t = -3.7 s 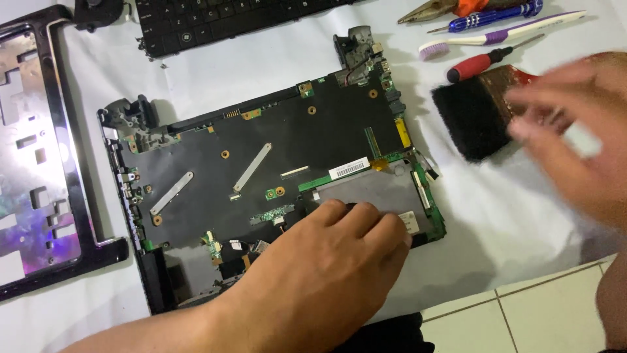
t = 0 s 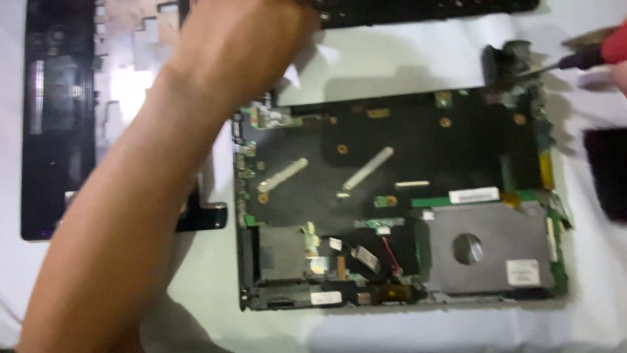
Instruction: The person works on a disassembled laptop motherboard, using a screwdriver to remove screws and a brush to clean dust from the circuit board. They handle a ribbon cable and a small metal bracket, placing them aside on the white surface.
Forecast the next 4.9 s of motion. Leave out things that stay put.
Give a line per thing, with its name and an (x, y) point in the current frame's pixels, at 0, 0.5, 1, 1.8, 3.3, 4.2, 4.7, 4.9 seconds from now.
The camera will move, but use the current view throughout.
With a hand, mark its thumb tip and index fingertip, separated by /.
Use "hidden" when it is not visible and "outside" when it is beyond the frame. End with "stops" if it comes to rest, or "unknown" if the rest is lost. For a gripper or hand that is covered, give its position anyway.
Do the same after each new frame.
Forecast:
small screw: hidden hidden hidden (593, 322) hidden outside outside hidden
left hand: (291, 22)/(296, 37) (270, 38)/(284, 37) (295, 37)/(285, 50) (573, 321)/(583, 309) outside outside (623, 320)/outside (575, 280)/outside

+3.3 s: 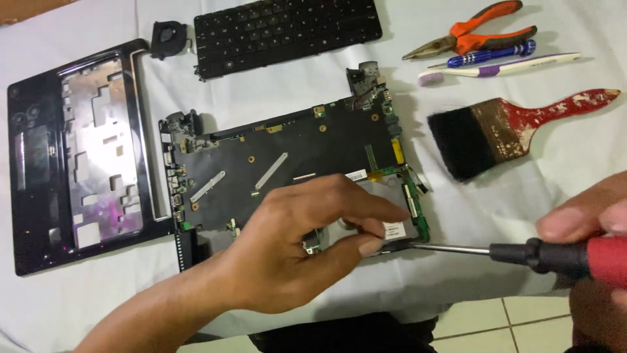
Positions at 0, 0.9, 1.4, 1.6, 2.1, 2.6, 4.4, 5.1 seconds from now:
red and black screwdriver: hidden (568, 273) (532, 253) (511, 242) (474, 225) (464, 226) (441, 205) (437, 212)
small screw: hidden (422, 253) (426, 229) hidden hidden hidden hidden hidden
left hand: (376, 238)/(397, 216) (413, 255)/(417, 240) (417, 229)/(428, 217) (413, 215)/(438, 207) (407, 208)/(444, 197) (403, 216)/(446, 195) (432, 218)/(456, 118) (406, 222)/(427, 124)

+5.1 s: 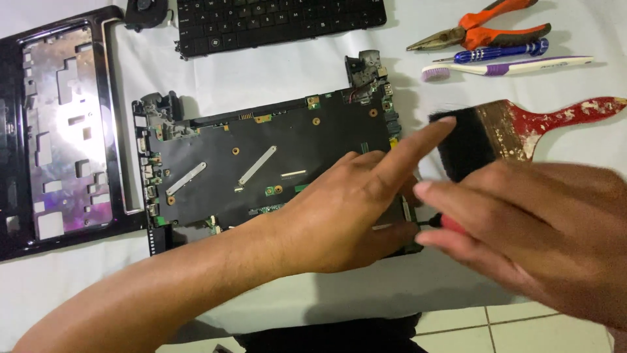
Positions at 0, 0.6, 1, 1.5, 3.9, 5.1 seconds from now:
red and black screwdriver: (449, 223) (444, 217) (450, 214) (458, 212) hidden (538, 243)
left hand: (410, 228)/(442, 124) (423, 229)/(455, 119) (409, 227)/(454, 146) (411, 218)/(453, 173) (188, 53)/(192, 53) (391, 238)/(408, 234)
right hand: (426, 244)/(425, 189) (440, 224)/(418, 188) (427, 220)/(426, 180) (465, 224)/(445, 183) unknown

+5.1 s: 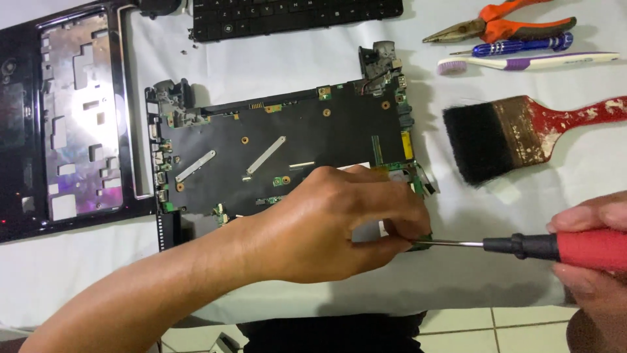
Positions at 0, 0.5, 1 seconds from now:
red and black screwdriver: (554, 247) (524, 273) (489, 249)
left hand: (401, 235)/(418, 231) (405, 235)/(426, 234) (419, 216)/(452, 208)
right hand: (561, 261)/(610, 210) (543, 323)/(550, 259) (477, 272)/(514, 241)

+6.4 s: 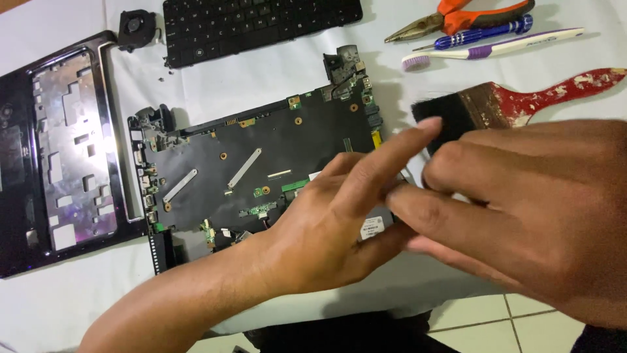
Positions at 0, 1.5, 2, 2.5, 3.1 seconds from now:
left hand: (420, 225)/(414, 136) (362, 209)/(401, 109) (362, 202)/(423, 158) (373, 204)/(429, 168) (388, 224)/(428, 205)

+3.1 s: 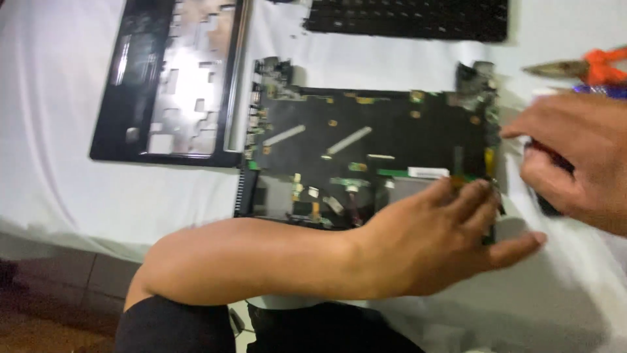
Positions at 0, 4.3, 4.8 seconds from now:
left hand: (481, 244)/(540, 238) (215, 182)/(217, 170) (211, 176)/(211, 152)

